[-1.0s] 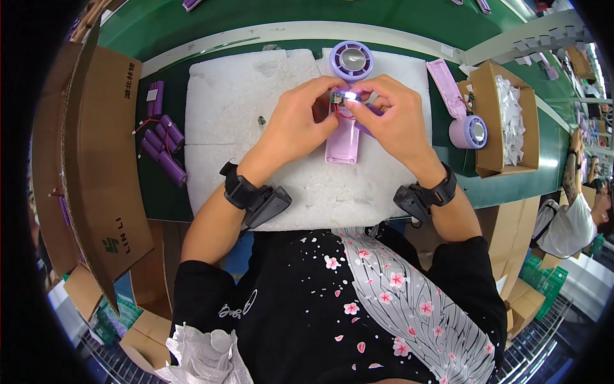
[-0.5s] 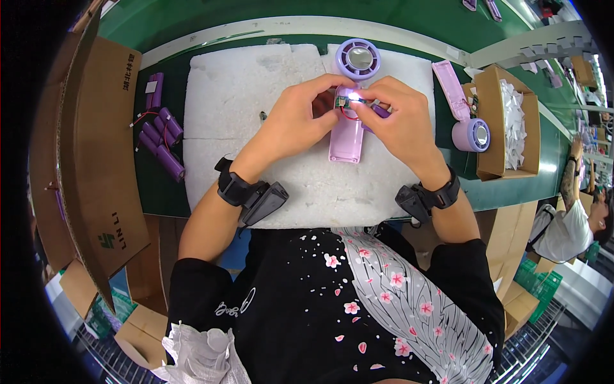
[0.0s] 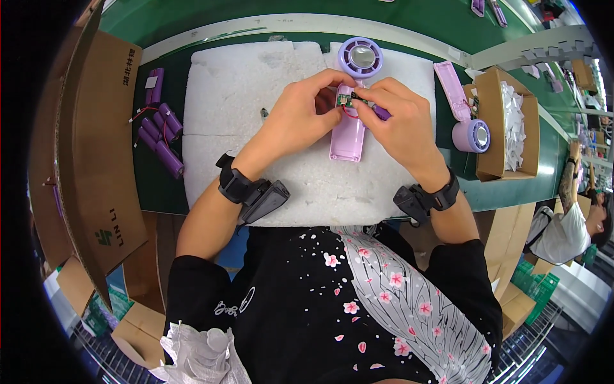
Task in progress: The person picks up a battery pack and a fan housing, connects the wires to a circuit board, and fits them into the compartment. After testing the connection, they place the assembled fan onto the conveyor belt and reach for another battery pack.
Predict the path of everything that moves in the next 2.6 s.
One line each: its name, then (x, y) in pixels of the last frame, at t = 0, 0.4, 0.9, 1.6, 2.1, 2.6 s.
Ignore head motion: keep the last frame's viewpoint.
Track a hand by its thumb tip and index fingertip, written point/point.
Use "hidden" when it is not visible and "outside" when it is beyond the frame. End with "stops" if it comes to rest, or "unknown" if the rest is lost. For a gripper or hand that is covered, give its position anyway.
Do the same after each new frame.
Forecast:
purple fan housing with open pink handle: (351, 107) (348, 107) (350, 107) (348, 99) (344, 97) (344, 96)
left hand: (336, 112)/(351, 85) (331, 116)/(347, 87) (337, 99)/(352, 83) (332, 104)/(353, 87) (332, 102)/(349, 84) (327, 102)/(347, 85)
right hand: (358, 105)/(361, 93) (355, 108)/(357, 95) (355, 101)/(360, 90) (379, 129)/(373, 107) (387, 119)/(388, 113) (387, 122)/(390, 119)

